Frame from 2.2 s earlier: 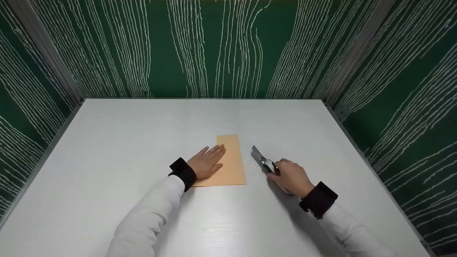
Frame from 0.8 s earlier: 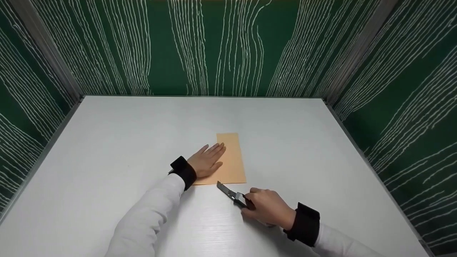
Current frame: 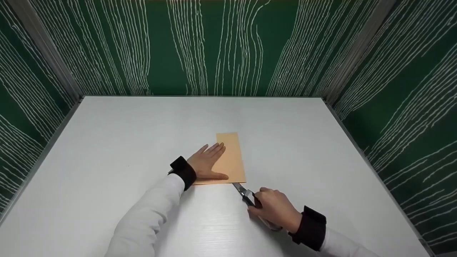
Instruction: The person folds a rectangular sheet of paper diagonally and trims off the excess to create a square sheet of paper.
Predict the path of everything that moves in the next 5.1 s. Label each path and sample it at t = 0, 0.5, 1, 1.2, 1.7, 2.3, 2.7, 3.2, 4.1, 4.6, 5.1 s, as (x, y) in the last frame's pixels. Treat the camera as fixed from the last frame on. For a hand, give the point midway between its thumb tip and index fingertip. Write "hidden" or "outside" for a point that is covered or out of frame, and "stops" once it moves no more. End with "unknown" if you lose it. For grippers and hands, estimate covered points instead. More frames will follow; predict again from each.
utility knife: (251, 201) (255, 202) (256, 201) (256, 201) (258, 197) (259, 189) (258, 183) (257, 176) (256, 172) stops
right hand: (264, 208) (268, 208) (268, 208) (267, 207) (270, 203) (270, 196) (270, 190) (268, 183) (267, 177) stops

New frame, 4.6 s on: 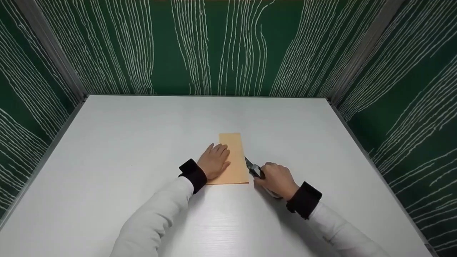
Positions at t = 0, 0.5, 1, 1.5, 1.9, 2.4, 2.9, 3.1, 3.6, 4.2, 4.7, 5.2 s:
utility knife: (258, 173) (258, 173) (259, 174) (256, 168) (255, 161) (254, 154) (253, 149) (254, 148) (261, 150) (297, 158) (313, 160) (314, 161)
right hand: (269, 179) (269, 179) (270, 180) (267, 173) (266, 167) (265, 160) (265, 154) (265, 152) (271, 155) (306, 163) (321, 165) (321, 165)

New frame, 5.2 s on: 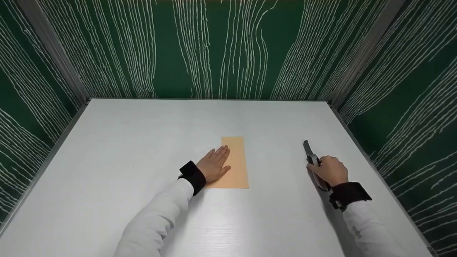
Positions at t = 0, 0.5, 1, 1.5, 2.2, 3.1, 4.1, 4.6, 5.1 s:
narrow orange paper strip: (234, 161) (234, 161) (234, 161) (234, 161) (234, 162) (236, 160) (264, 162) (268, 162) (269, 160)
left hand: (238, 158) (239, 157) (239, 157) (239, 157) (234, 160) (226, 168) unknown
right hand: (323, 168) (308, 150) (250, 163) (238, 165) (238, 166) (240, 167) (270, 168) (274, 168) (264, 162)

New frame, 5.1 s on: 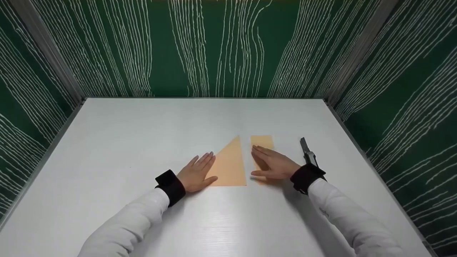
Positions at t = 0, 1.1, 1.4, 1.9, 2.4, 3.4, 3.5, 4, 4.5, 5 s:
orange paper sheet: (226, 168) (227, 166) (227, 166) (226, 161) (224, 159) (227, 164) (227, 165) (224, 170) (218, 168) (216, 164)
left hand: (224, 166) (224, 166) (224, 166) (223, 167) (216, 161) (225, 179) (225, 181) (222, 184) (218, 178) (217, 174)
right hand: (261, 159) (250, 150) (245, 153) (246, 151) (241, 141) (242, 130) (245, 130) (249, 138) (242, 147) (235, 154)

